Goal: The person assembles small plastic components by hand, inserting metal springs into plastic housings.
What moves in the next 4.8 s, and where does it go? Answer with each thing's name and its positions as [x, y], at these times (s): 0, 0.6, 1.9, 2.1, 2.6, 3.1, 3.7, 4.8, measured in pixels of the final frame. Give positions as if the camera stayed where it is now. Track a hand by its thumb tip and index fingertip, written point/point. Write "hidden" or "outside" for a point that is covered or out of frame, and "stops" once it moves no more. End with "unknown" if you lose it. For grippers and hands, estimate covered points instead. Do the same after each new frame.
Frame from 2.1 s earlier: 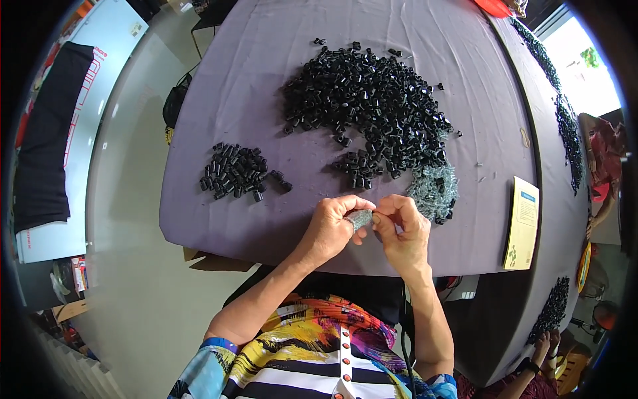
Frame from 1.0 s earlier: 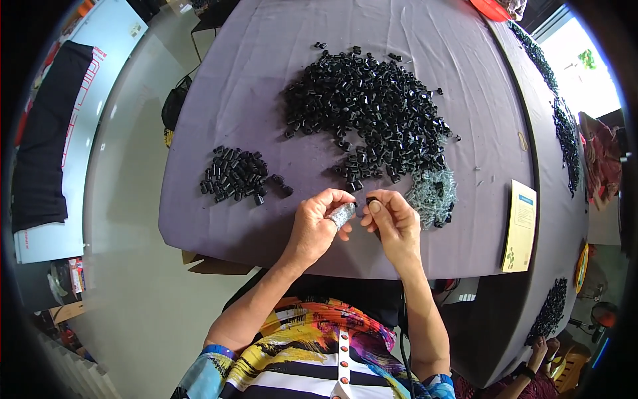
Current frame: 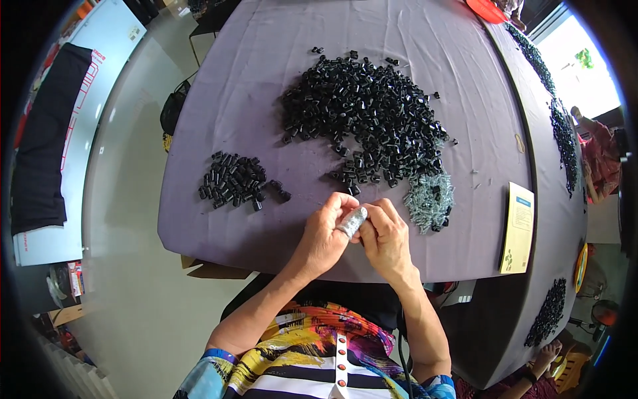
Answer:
left hand: [355, 212]/[357, 207] [360, 216]/[364, 217] [312, 209]/[313, 203] [289, 205]/[292, 198] [324, 203]/[328, 195] [372, 207]/[378, 199] [399, 198]/[402, 203] [328, 144]/[331, 142]
right hand: [361, 221]/[361, 209] [370, 227]/[373, 220] [413, 208]/[407, 197] [412, 206]/[407, 200] [414, 199]/[415, 191] [418, 198]/[417, 193] [419, 198]/[419, 195] [388, 217]/[391, 213]

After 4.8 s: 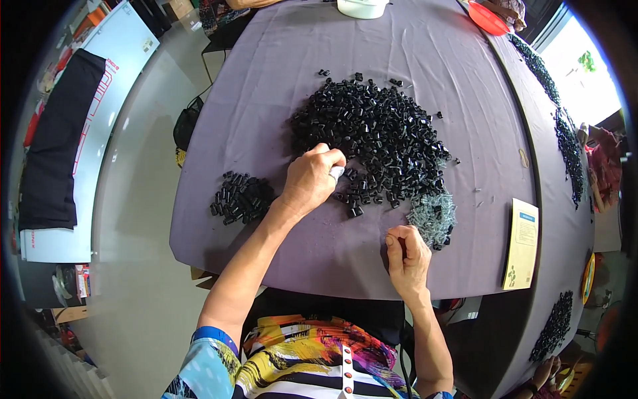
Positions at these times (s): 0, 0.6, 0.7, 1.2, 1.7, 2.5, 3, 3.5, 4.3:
small black plastic housing: hidden hidden hidden hidden hidden [371, 239] [364, 233] [358, 228] [361, 233]
small black plastic housing: hidden hidden hidden hidden hidden hidden [365, 211] [366, 212] [365, 233]
left hand: [334, 167]/[337, 164] [350, 158]/[351, 151] [351, 160]/[351, 153] [354, 163]/[351, 166] [351, 163]/[352, 161] [361, 240]/[369, 239] [348, 243]/[360, 237] [346, 232]/[353, 230] [351, 238]/[362, 232]
right hand: [390, 236]/[393, 233] [388, 237]/[391, 235] [387, 238]/[390, 235] [388, 238]/[390, 235] [387, 237]/[389, 234] [379, 238]/[379, 239] [370, 239]/[367, 236] [374, 218]/[369, 206] [368, 234]/[361, 228]

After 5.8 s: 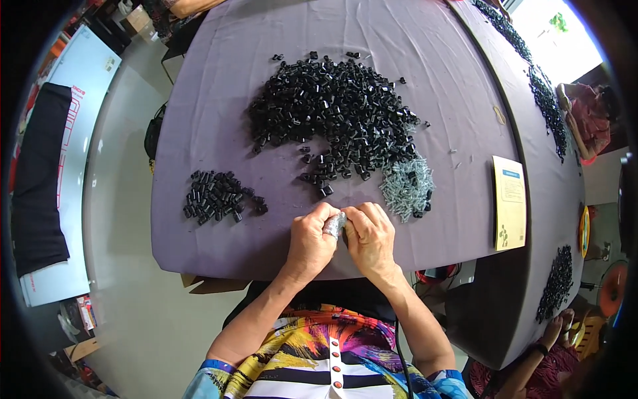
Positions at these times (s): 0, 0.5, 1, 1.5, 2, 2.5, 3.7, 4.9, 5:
small black plastic housing: hidden hidden hidden hidden hidden [342, 215] [321, 209] [330, 212] hidden
small black plastic housing: hidden hidden hidden hidden hidden [326, 191] [328, 187] [334, 211] [332, 213]
left hand: [334, 220]/[338, 217] [343, 224]/[347, 213] [280, 216]/[285, 204] [292, 156]/[299, 145] [294, 152]/[301, 145] [329, 220]/[339, 211] [311, 218]/[318, 211] [318, 219]/[329, 209] [318, 218]/[330, 209]
right hand: [346, 222]/[346, 213] [363, 223]/[362, 214] [392, 185]/[390, 178] [393, 185]/[394, 180] [357, 214]/[351, 209] [352, 216]/[350, 211] [337, 190]/[335, 182] [338, 216]/[333, 206] [336, 217]/[332, 207]

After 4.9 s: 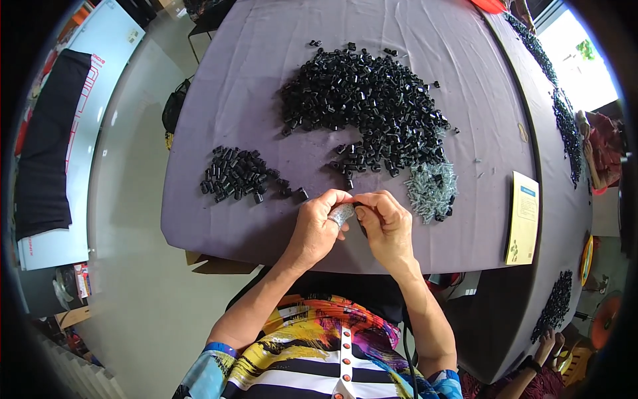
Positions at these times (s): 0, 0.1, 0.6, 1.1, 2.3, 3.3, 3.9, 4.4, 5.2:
left hand: [341, 210]/[353, 202] [341, 209]/[354, 201] [362, 212]/[366, 206] [364, 213]/[368, 208] [294, 189]/[288, 188] [334, 131]/[333, 123] [318, 138]/[325, 124] [323, 140]/[329, 133] [355, 204]/[365, 198]
right hand: [362, 209]/[359, 199] [361, 210]/[358, 200] [375, 220]/[375, 206] [376, 219]/[377, 211] [412, 190]/[409, 182] [413, 188]/[417, 184] [377, 214]/[378, 210] [376, 213]/[375, 205] [374, 214]/[372, 209]

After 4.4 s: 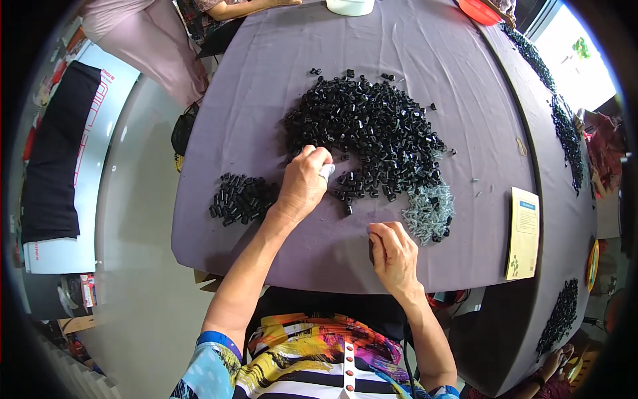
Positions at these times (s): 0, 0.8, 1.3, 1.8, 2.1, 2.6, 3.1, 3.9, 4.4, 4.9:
small black plastic housing: hidden [366, 230] [365, 237] [335, 225] [339, 224] [349, 225] [358, 227] hidden hidden hidden
small black plastic housing: hidden [349, 210] [349, 210] [355, 210] [355, 212] [366, 227] [362, 227] hidden hidden hidden
left hand: [326, 167]/[331, 160] [355, 228]/[365, 222] [356, 236]/[365, 229] [327, 227]/[330, 220] [331, 226]/[334, 219] [341, 228]/[347, 220] [350, 230]/[356, 221] [364, 240]/[367, 237] [363, 236]/[367, 237] [358, 238]/[366, 237]
right hand: [376, 236]/[375, 228] [374, 237]/[372, 233] [371, 239]/[371, 235] [354, 212]/[359, 205] [359, 217]/[362, 209] [367, 232]/[364, 225] [364, 234]/[365, 228] [372, 243]/[373, 224] [371, 242]/[373, 231] [370, 241]/[371, 233]

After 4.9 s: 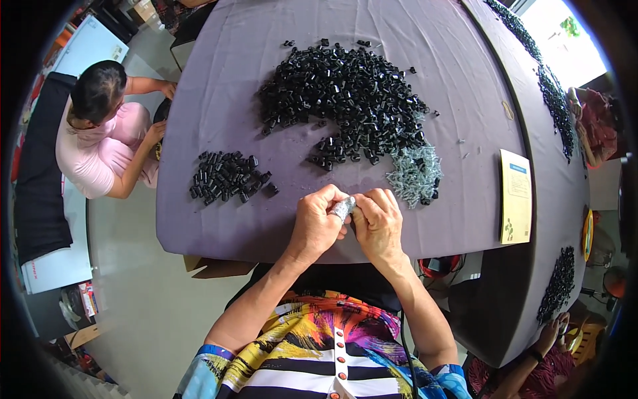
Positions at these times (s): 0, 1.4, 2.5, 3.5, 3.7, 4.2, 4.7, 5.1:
small black plastic housing: hidden hidden [346, 193] [351, 202] [349, 201] [348, 200] [320, 190] [323, 191]
left hand: [342, 206]/[350, 204] [299, 155]/[299, 152] [339, 194]/[345, 190] [336, 205]/[347, 198] [337, 204]/[347, 197] [339, 204]/[348, 197] [312, 196]/[316, 188] [316, 197]/[320, 188]
right hand: [355, 209]/[355, 199] [396, 179]/[396, 177] [361, 198]/[358, 193] [361, 206]/[355, 200] [358, 204]/[354, 196] [353, 204]/[351, 195] [334, 173]/[332, 160] [335, 165]/[336, 158]

